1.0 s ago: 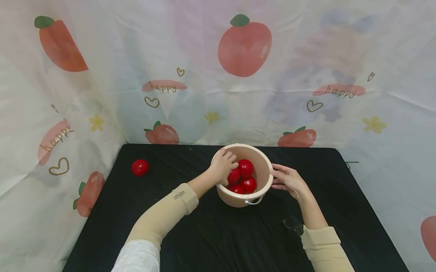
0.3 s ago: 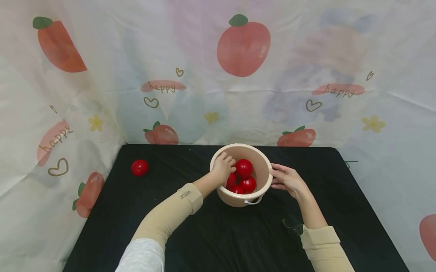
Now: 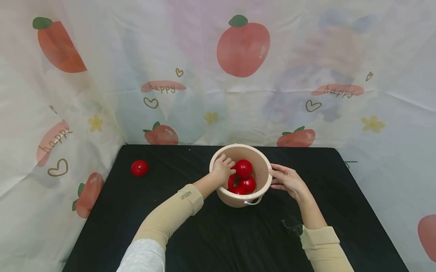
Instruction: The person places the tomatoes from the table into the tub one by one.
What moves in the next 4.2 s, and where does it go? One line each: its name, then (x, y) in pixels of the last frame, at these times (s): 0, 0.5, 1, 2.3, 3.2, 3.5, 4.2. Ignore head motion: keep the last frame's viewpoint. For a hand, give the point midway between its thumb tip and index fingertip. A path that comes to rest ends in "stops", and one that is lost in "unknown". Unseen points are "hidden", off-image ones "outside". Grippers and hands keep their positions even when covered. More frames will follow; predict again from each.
red tomato: (140, 168) (140, 168) (140, 168) (140, 168) (143, 168) (147, 171) (150, 172)
left hand: (239, 178) (245, 173) (212, 152) (150, 166) (150, 168) (155, 170) (159, 170)

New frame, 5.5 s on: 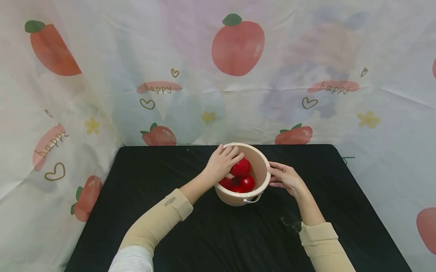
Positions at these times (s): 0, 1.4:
red tomato: (239, 168) (247, 184)
left hand: (246, 165) (256, 185)

